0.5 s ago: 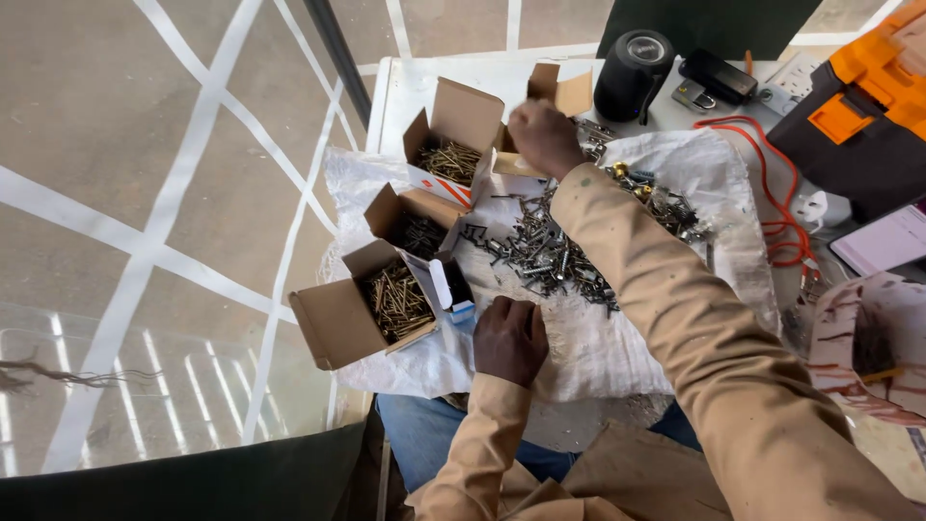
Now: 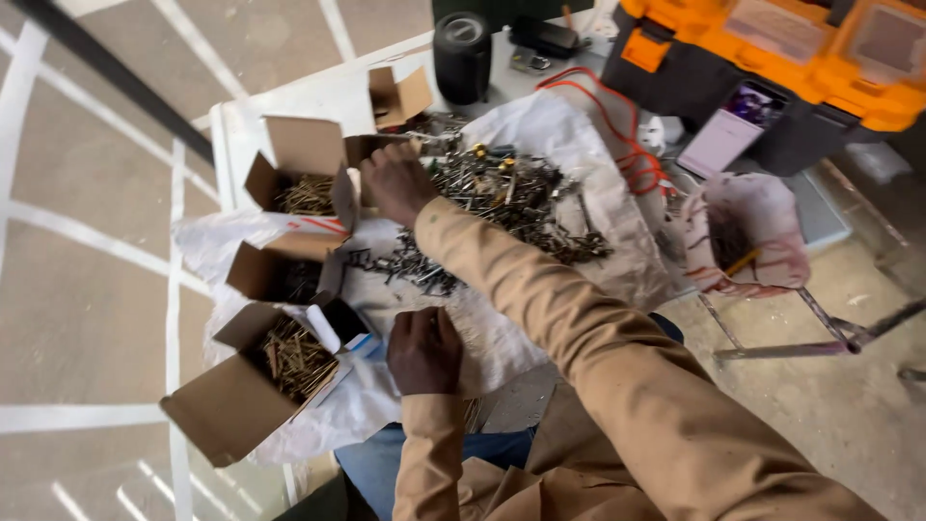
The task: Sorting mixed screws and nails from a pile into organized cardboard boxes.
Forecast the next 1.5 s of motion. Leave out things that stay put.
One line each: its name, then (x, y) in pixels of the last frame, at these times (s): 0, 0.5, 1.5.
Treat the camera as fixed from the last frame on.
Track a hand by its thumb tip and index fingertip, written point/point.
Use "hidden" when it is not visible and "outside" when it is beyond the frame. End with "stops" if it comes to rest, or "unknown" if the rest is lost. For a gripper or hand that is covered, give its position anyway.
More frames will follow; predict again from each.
small brown cardboard box: (368, 156) (404, 144) (635, 195)
right hand: (373, 185)/(374, 177) (394, 196)/(393, 157) (596, 225)/(621, 217)

